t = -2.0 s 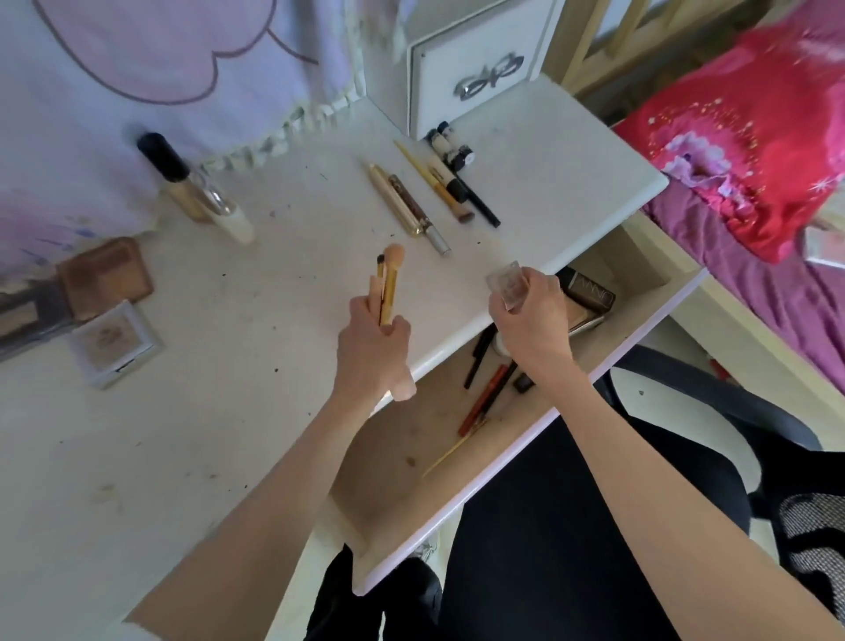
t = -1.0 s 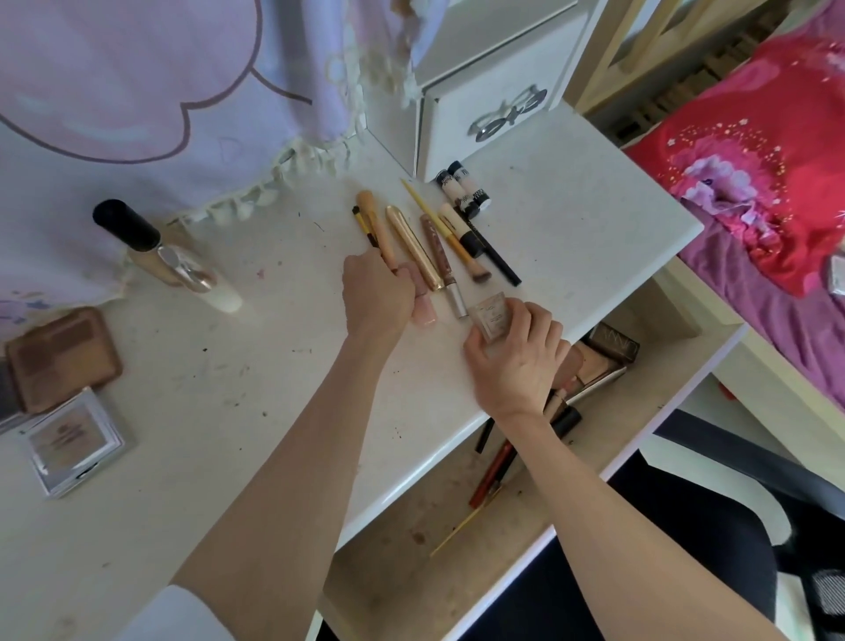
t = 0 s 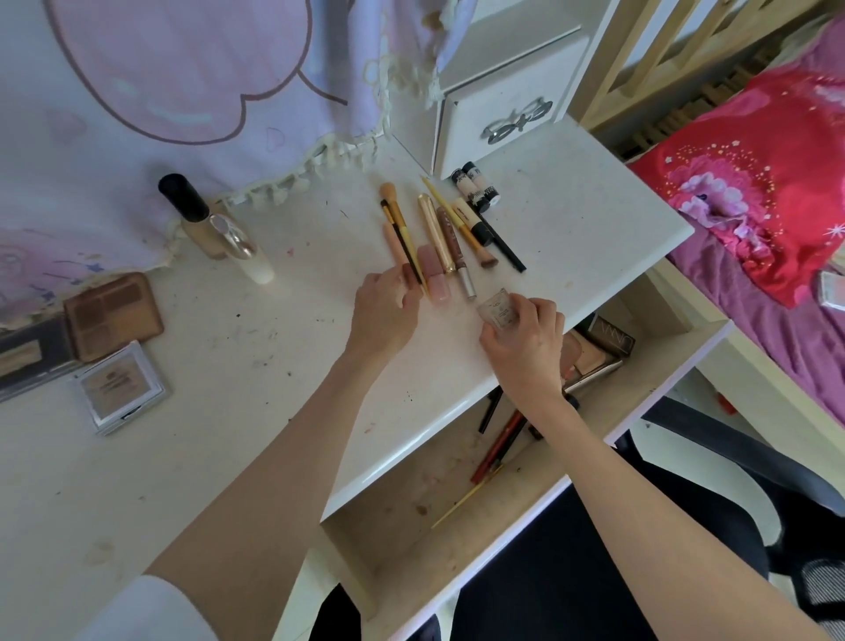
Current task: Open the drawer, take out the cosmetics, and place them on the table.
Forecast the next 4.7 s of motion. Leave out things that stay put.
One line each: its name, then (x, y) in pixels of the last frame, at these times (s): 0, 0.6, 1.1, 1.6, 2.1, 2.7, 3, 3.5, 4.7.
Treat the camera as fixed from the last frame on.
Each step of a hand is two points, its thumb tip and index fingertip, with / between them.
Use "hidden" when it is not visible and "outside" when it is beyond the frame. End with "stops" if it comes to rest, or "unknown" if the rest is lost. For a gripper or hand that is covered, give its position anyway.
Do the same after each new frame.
small clear square eyeshadow case: (498, 311) (287, 399) (209, 347) stops
small round white jar: (522, 389) (522, 389) (522, 389) (522, 389) (522, 389) (525, 384) (521, 387) (558, 380) (485, 311)
pair of thin black makeup brushes: (490, 411) (490, 411) (490, 411) (490, 411) (490, 411) (508, 371) (504, 374) (507, 390) (385, 247)
left hand: (408, 284)/(412, 271) (143, 487)/(129, 446) (65, 497)/(45, 460) (68, 500)/(53, 457) (407, 548)/(415, 506) (495, 421)/(497, 380) (484, 409)/(482, 395) (494, 416)/(491, 407) (397, 275)/(381, 258)
right hand: (488, 324)/(511, 299) (272, 421)/(280, 362) (189, 367)/(211, 333) (251, 461)/(285, 416) (485, 491)/(492, 453) (534, 391)/(532, 367) (530, 390)/(530, 372) (546, 389)/(565, 366) (464, 311)/(500, 299)

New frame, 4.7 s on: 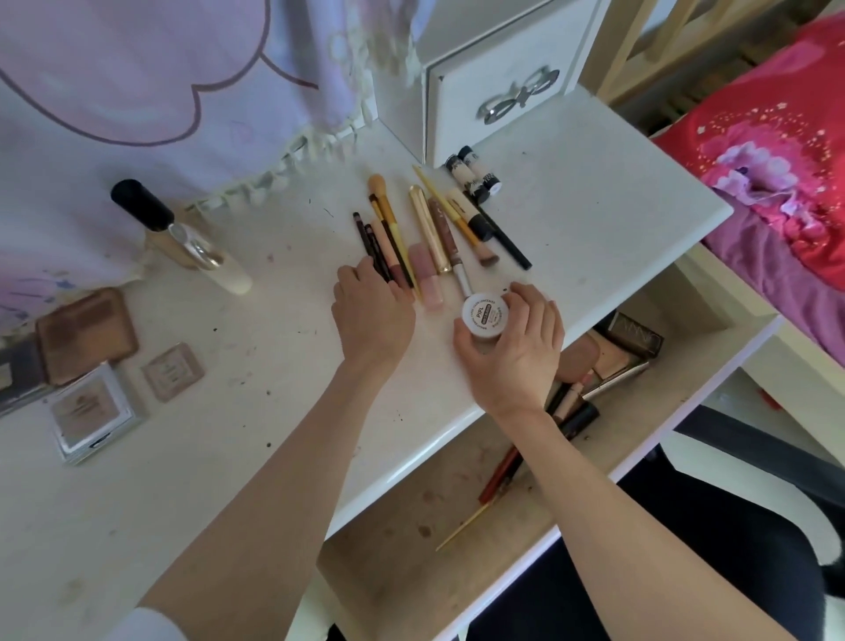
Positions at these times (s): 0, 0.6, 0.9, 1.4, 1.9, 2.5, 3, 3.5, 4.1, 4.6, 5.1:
small round white jar: (485, 316) (389, 338) (229, 412) (156, 435) stops
pair of thin black makeup brushes: (371, 247) (382, 266) stops
bunch of red, black and yellow makeup pencils and brushes: (502, 474) (502, 474) (502, 474) (502, 474) (502, 474) (519, 453) (506, 440) (481, 469) (476, 498) (486, 498) (354, 352)
dark blue tube and pink makeup stick: (576, 416) (576, 416) (576, 416) (576, 416) (576, 416) (562, 436) (561, 435) (538, 461) (527, 460) (524, 415) (501, 291)
left hand: (384, 279)/(368, 259) (312, 411)/(322, 383) (140, 527)/(157, 488) (113, 535)/(134, 494) (178, 556)/(187, 511) (501, 486)/(507, 465) (497, 447)/(488, 439) (478, 480)/(473, 467) (478, 516)/(471, 518) (496, 535)/(489, 543) (372, 353)/(378, 361)
right hand: (460, 317)/(503, 301) (355, 360)/(399, 315) (210, 435)/(236, 371) (147, 460)/(165, 399) (302, 504)/(323, 449) (582, 425)/(565, 407) (571, 404)/(560, 394) (542, 454)/(561, 444) (544, 452)/(554, 459) (544, 425)/(527, 421) (500, 298)/(501, 305)

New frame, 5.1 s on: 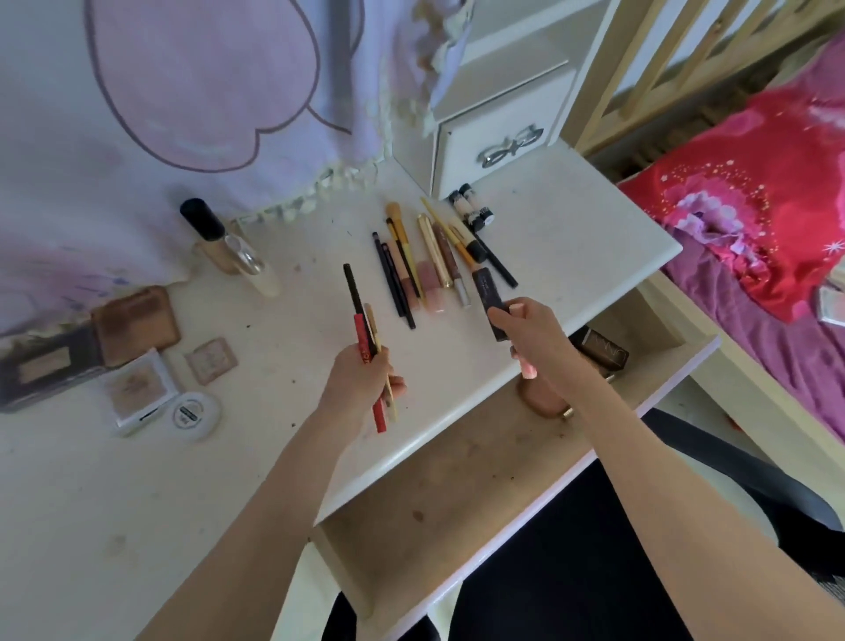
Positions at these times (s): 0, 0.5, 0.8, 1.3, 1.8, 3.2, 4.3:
bunch of red, black and yellow makeup pencils and brushes: (368, 349) (375, 300) stops
dark blue tube and pink makeup stick: (492, 303) (470, 280) (482, 285) stops
rounded pink compact: (541, 397) (541, 397) (541, 397) (541, 397) (541, 397) (524, 411) (511, 474)
peach cosmetic tube: (580, 365) (580, 365) (580, 365) (580, 365) (580, 365) (551, 358) (553, 400)
left hand: (385, 349)/(388, 356) (378, 301)/(385, 310) (369, 304)/(367, 292) (383, 321)/(376, 296) (394, 340)/(379, 303) (491, 452)/(518, 421) (512, 508)/(513, 460)
right hand: (492, 308)/(492, 314) (472, 288)/(475, 288) (505, 296)/(500, 304) (503, 286)/(505, 285) (512, 311)/(518, 295) (572, 378)/(571, 353) (554, 418)/(564, 411)

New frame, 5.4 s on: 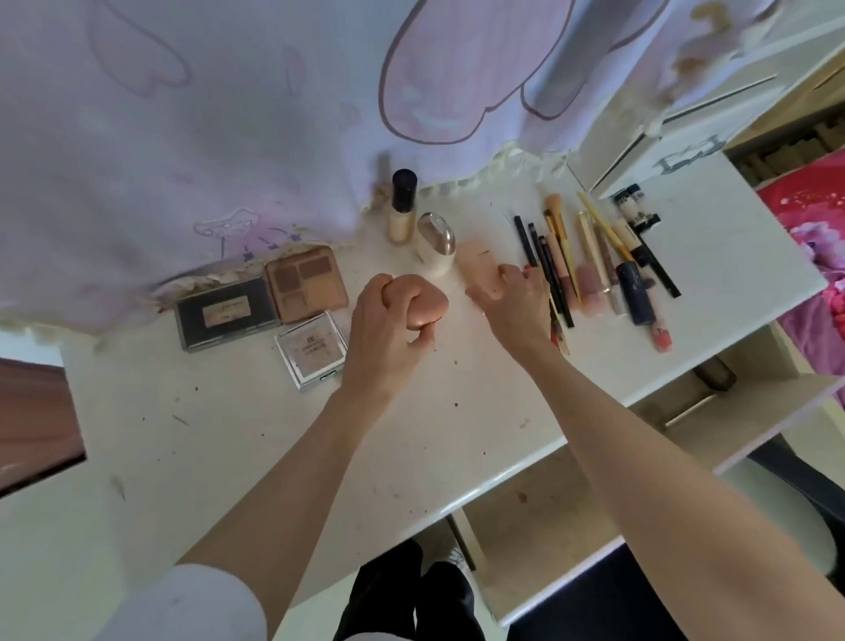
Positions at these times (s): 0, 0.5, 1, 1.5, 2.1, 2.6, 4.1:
rounded pink compact: (416, 301) (396, 275) (375, 266) (366, 267) stops
peach cosmetic tube: (479, 268) (472, 247) stops
dark square foundation bottle: (714, 374) (714, 374) (714, 374) (714, 374) (714, 374) (695, 356) (699, 392)
slim silver makeup pencil: (689, 410) (689, 410) (689, 410) (689, 410) (689, 410) (689, 415) (612, 402)
left hand: (425, 327)/(413, 290) (398, 306)/(389, 264) (381, 299)/(376, 257) (552, 395)/(552, 360) (690, 435)/(692, 416) (669, 418)/(660, 399) (614, 447)/(604, 427)
right hand: (471, 284)/(500, 266) (476, 255)/(486, 238) (473, 278)/(486, 242) (607, 375)/(622, 339) (739, 400)/(738, 383) (723, 383)/(714, 370) (686, 416)/(695, 403)

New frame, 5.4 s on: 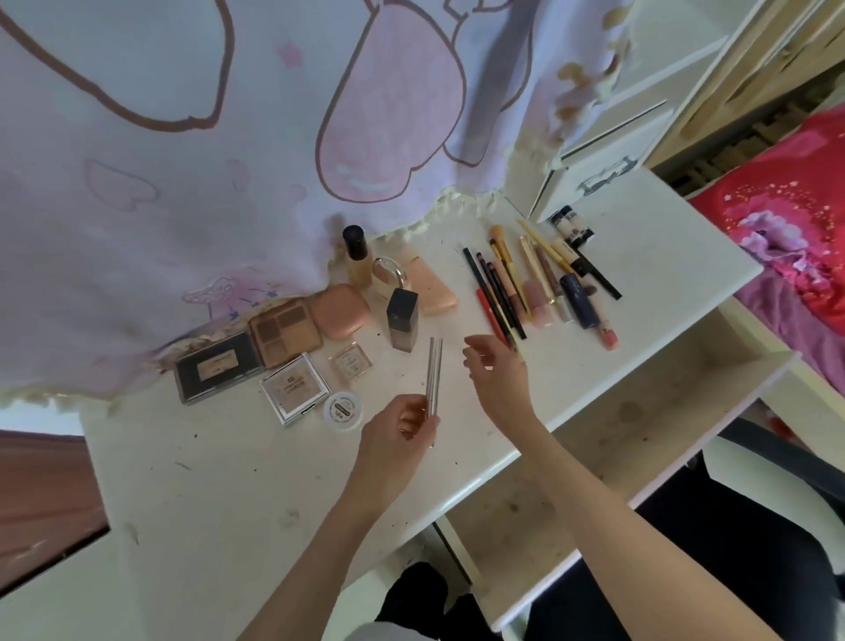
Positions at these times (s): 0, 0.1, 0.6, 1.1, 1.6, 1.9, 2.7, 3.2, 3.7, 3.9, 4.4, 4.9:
slim silver makeup pencil: (433, 383) (464, 385) (569, 338) (561, 325) (575, 341) stops
wooden drawer with lilac front: (621, 443) (621, 443) (621, 443) (621, 443) (621, 443) (604, 449) (627, 448) (637, 445) (631, 415) (639, 404) (654, 402) (617, 430)
left hand: (435, 415)/(435, 404) (463, 417)/(461, 407) (519, 402)/(505, 358) (521, 404)/(502, 357) (550, 435)/(549, 423) (603, 549)/(588, 516) (598, 562)/(593, 535) (598, 537)/(550, 436) (568, 475)/(539, 397) (554, 461)/(536, 403) (551, 453)/(538, 395) (411, 481)/(405, 426)
right hand: (473, 348)/(465, 339) (488, 354)/(473, 368) (576, 346)/(572, 343) (565, 336)/(574, 322) (659, 456)/(672, 470) (633, 473)/(635, 472) (646, 475)/(647, 472) (652, 457)/(664, 445) (617, 410)/(618, 391) (609, 405)/(608, 383) (598, 409)/(591, 397) (459, 449)/(462, 401)

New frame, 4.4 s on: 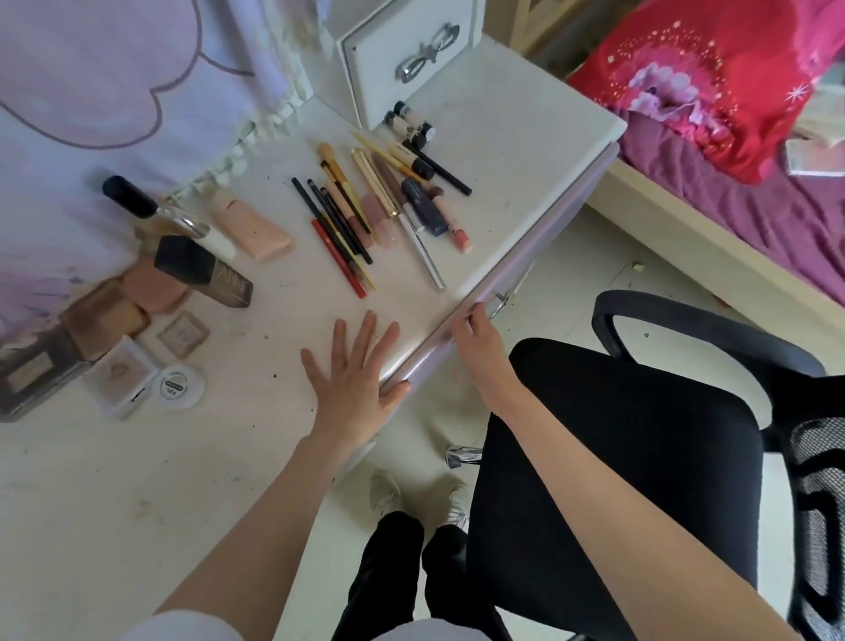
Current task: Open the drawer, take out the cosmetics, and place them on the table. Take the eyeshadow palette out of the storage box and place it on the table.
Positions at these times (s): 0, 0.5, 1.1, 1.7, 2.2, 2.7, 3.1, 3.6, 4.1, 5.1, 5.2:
wooden drawer with lilac front: (488, 293) (425, 332) hidden hidden hidden hidden hidden hidden hidden hidden hidden
left hand: (412, 375)/(391, 318) (227, 442)/(217, 386) outside unknown
right hand: (455, 317)/(457, 307) (274, 396)/(279, 344) outside unknown

